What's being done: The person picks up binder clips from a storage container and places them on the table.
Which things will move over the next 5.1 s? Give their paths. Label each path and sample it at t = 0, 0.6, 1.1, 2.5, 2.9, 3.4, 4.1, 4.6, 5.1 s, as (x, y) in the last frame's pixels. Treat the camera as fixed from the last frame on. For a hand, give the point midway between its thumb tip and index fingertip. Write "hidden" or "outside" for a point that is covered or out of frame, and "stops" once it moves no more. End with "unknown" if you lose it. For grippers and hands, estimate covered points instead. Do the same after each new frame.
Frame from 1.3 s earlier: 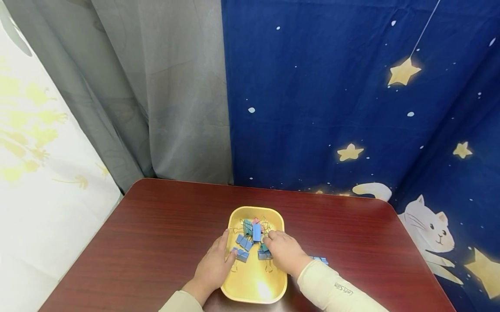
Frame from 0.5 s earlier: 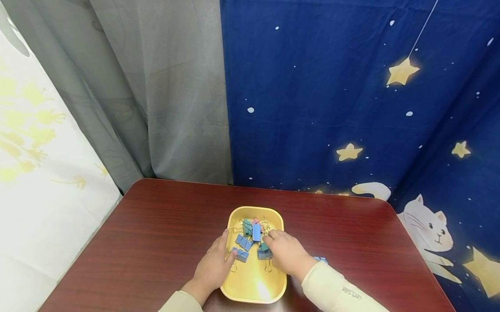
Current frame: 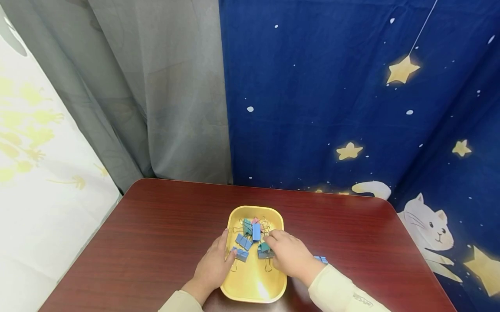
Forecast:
teal binder clip: (266, 247) (273, 239) (282, 235) (325, 241) (332, 247) (336, 255) (336, 259) stops
right hand: (266, 247) (275, 242) (284, 240) (327, 246) (334, 252) (337, 259) (336, 265) (337, 270) (336, 270)

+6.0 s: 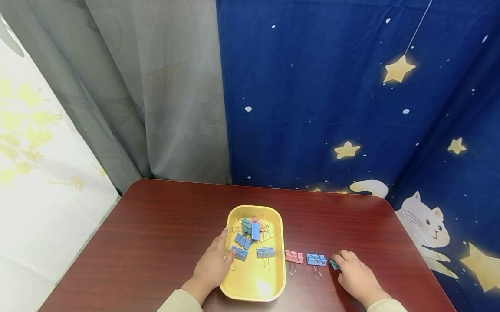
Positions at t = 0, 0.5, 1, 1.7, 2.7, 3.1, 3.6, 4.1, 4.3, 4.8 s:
right hand: (334, 268) (329, 253) (315, 243) (285, 242) (259, 252) stops

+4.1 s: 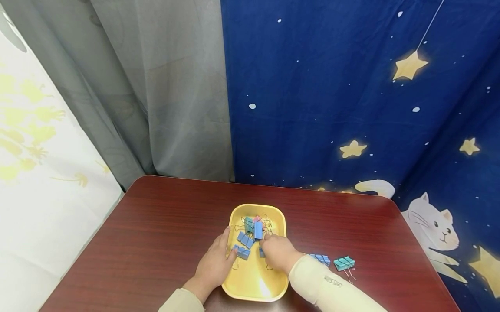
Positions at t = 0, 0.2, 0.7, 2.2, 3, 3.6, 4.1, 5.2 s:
blue binder clip: (263, 252) (262, 252) (262, 252) (265, 234) (277, 225) (297, 220) (312, 221) (344, 233)
right hand: (262, 254) (262, 254) (262, 253) (259, 235) (272, 225) (291, 221) (307, 222) (340, 236)

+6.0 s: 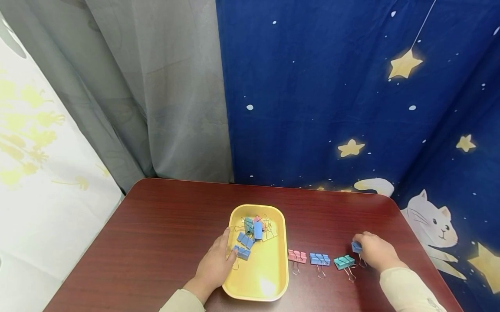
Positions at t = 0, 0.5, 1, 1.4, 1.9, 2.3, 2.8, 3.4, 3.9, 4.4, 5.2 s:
blue binder clip: (357, 247) (360, 254) (362, 258) (363, 261) (363, 263) (367, 264) stops

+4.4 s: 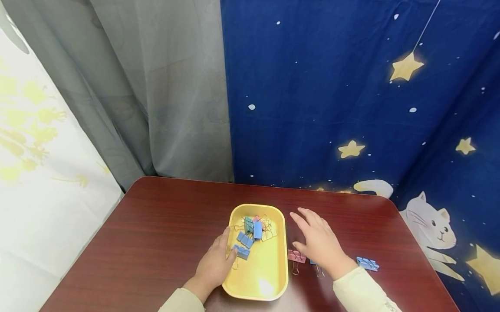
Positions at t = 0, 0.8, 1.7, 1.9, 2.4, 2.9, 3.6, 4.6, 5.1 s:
blue binder clip: (242, 252) (242, 252) (242, 252) (242, 252) (242, 252) (239, 253) hidden (241, 258) (242, 265)
right hand: (289, 229) (264, 236) (245, 247) (242, 249) (236, 254) (233, 258) (233, 262) (238, 265) (241, 268)

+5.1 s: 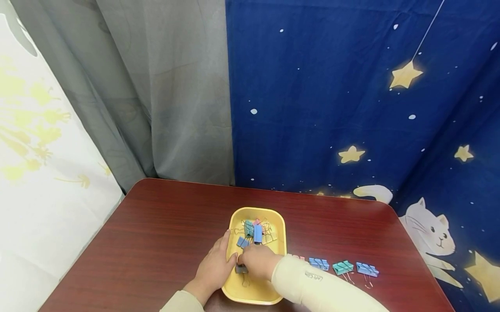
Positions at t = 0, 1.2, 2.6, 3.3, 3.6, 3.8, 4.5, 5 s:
blue binder clip: (241, 269) (245, 274) (265, 248) (287, 235) (294, 233) (302, 231) (329, 231) (349, 230)
right hand: (241, 272) (244, 277) (261, 251) (281, 239) (290, 236) (297, 235) (325, 235) (345, 233)

